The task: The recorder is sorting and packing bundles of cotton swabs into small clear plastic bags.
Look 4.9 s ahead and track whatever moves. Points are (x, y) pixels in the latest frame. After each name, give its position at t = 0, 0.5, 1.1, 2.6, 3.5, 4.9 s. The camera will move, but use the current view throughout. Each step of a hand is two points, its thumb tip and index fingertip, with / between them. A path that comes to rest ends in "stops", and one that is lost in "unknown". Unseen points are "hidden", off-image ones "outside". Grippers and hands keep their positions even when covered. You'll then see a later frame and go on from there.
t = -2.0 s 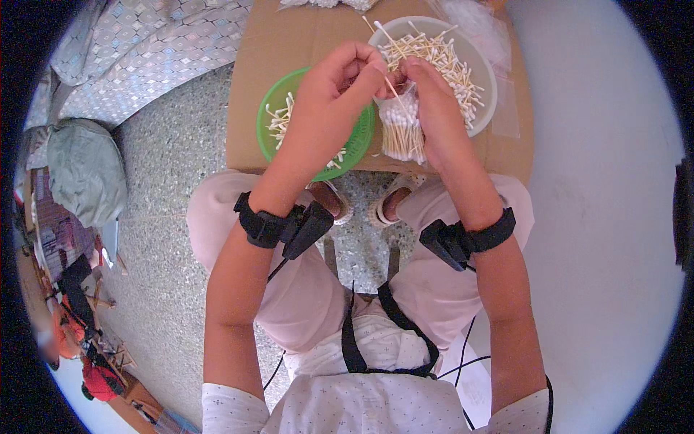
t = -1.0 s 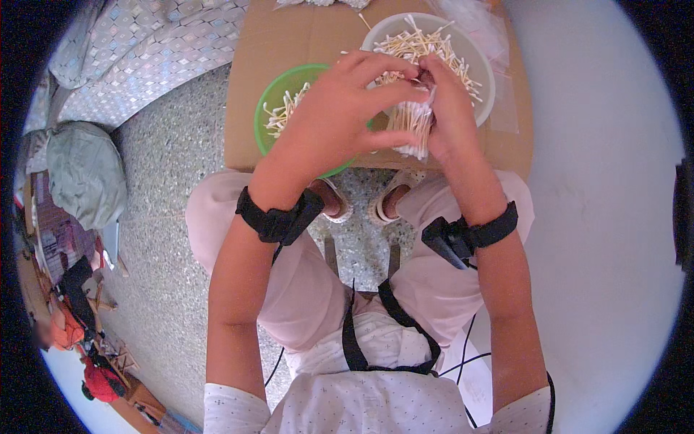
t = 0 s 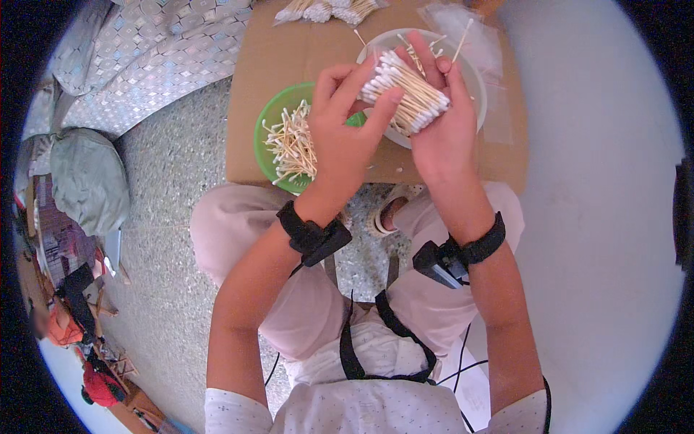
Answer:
clear plastic bag of cotton swabs: (406, 93) (416, 95) (421, 113) (391, 105) (376, 127) (369, 110)
wooden cotton swab: (461, 43) (460, 37) (456, 39) (449, 33) (383, 37) (330, 64)
left hand: (394, 95)/(374, 61) (393, 108)/(384, 67) (391, 130)/(388, 85) (328, 83)/(347, 44) (371, 78)/(367, 54) (274, 40)/(315, 50)
right hand: (456, 62)/(435, 66) (461, 62)/(441, 64) (452, 65)/(437, 78) (444, 60)/(421, 68) (407, 65)/(386, 76) (386, 74)/(361, 65)

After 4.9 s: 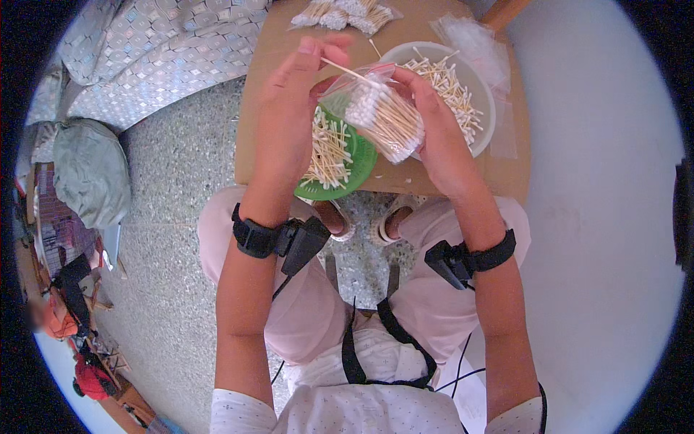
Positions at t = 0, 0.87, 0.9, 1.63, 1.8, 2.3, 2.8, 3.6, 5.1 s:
clear plastic bag of cotton swabs: (385, 119) (389, 122) (389, 122) (401, 118) (398, 120) (396, 122) (401, 113) (399, 115) (410, 107)
wooden cotton swab: (349, 72) (356, 84) (356, 84) (375, 89) (378, 95) (369, 102) hidden hidden hidden
left hand: (296, 43)/(334, 56) (318, 51)/(353, 71) (321, 51)/(356, 73) (351, 67)/(374, 87) (353, 70)/(371, 87) (348, 70)/(362, 89) (364, 84)/(369, 83) (369, 87)/(348, 58) (401, 107)/(397, 75)
right hand: (404, 85)/(378, 74) (411, 82)/(381, 83) (412, 81)/(381, 85) (425, 82)/(396, 87) (423, 81)/(394, 85) (417, 84)/(394, 85) (406, 82)/(393, 81) (424, 75)/(395, 77) (481, 77)/(412, 68)

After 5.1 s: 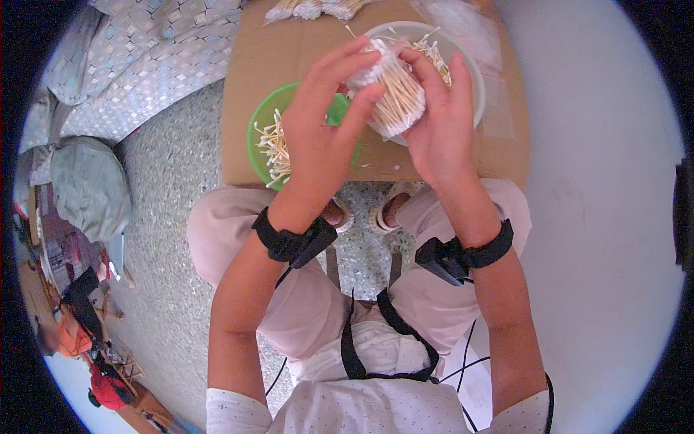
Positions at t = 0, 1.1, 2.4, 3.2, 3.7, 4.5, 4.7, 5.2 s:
clear plastic bag of cotton swabs: (391, 93) (355, 102) (351, 124) (334, 112) (332, 112) (330, 88) (329, 79) (346, 77)
left hand: (381, 95)/(374, 62) (364, 120)/(348, 44) (340, 146)/(351, 75) (324, 113)/(344, 90) (332, 124)/(350, 104) (301, 78)/(298, 69) (287, 78)/(283, 69) (291, 82)/(298, 66)
right hand: (465, 57)/(392, 54) (344, 135)/(369, 52) (402, 102)/(404, 88) (368, 118)/(372, 78) (355, 130)/(352, 80) (327, 151)/(342, 74) (339, 124)/(349, 59) (360, 104)/(357, 57)

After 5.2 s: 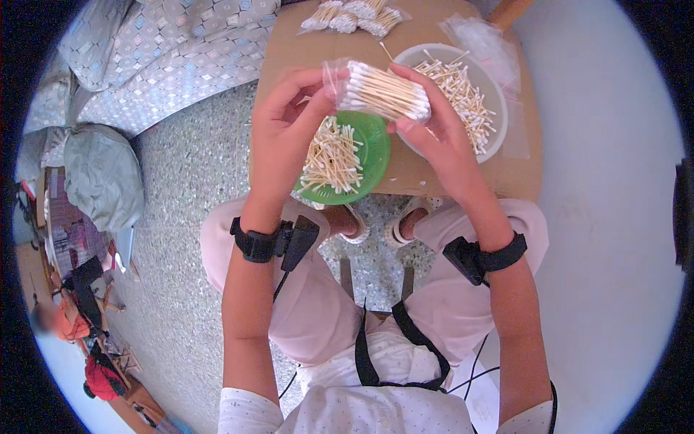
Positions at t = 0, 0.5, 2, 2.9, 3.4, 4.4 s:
clear plastic bag of cotton swabs: (384, 92) (389, 100) (392, 110) (401, 110) (399, 112) (400, 105)
left hand: (330, 92)/(338, 77) (334, 94)/(348, 78) (346, 113)/(351, 99) (353, 114)/(357, 102) (356, 119)/(355, 104) (355, 120)/(356, 107)
right hand: (397, 120)/(394, 74) (403, 113)/(394, 83) (412, 115)/(395, 89) (427, 108)/(400, 95) (426, 107)/(400, 96) (422, 107)/(402, 89)

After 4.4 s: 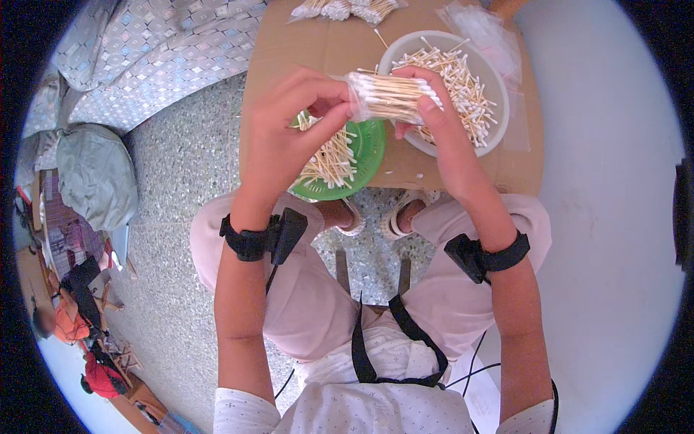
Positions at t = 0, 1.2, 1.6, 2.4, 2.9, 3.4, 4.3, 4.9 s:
clear plastic bag of cotton swabs: (393, 95) (410, 82) (377, 82) (359, 66) (359, 128) (358, 131) (364, 121) (361, 123)
wooden cotton swab: hidden hidden hidden hidden hidden hidden (388, 93) (370, 106)
left hand: (346, 111)/(347, 98) (387, 114)/(372, 70) (370, 78)/(339, 67) (374, 77)/(311, 16) (365, 123)/(348, 73) (377, 106)/(342, 49) (377, 150)/(369, 67) (376, 152)/(364, 68)
right hand: (416, 97)/(395, 78) (474, 60)/(428, 33) (424, 68)/(391, 56) (446, 55)/(425, 38) (440, 110)/(442, 100) (451, 72)/(453, 62) (400, 79)/(396, 74) (371, 98)/(372, 96)

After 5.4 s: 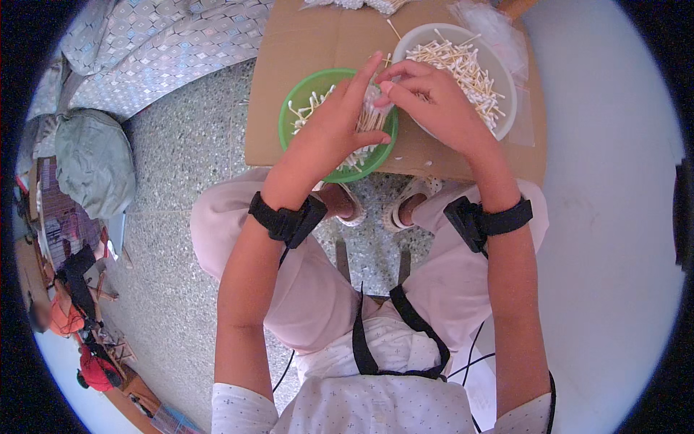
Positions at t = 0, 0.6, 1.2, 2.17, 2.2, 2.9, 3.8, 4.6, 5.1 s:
clear plastic bag of cotton swabs: (370, 115) (370, 118) (371, 89) (364, 106) (372, 106) stops
wooden cotton swab: hidden hidden (425, 53) (434, 55) (430, 50) (411, 77) (403, 82) (391, 72) (380, 62)
left hand: (384, 140)/(380, 58) (370, 94)/(356, 54) (367, 108)/(367, 73) (366, 97)/(361, 68) (373, 104)/(368, 72) (388, 103)/(391, 89) (397, 91)/(396, 81) (379, 72)/(381, 71) (374, 63)/(366, 54)
right hand: (385, 97)/(382, 99) (432, 89)/(435, 83) (415, 63)/(419, 62) (425, 70)/(413, 46) (426, 69)/(409, 46) (399, 85)/(393, 87) (381, 104)/(385, 98) (403, 83)/(402, 74) (411, 115)/(412, 102)

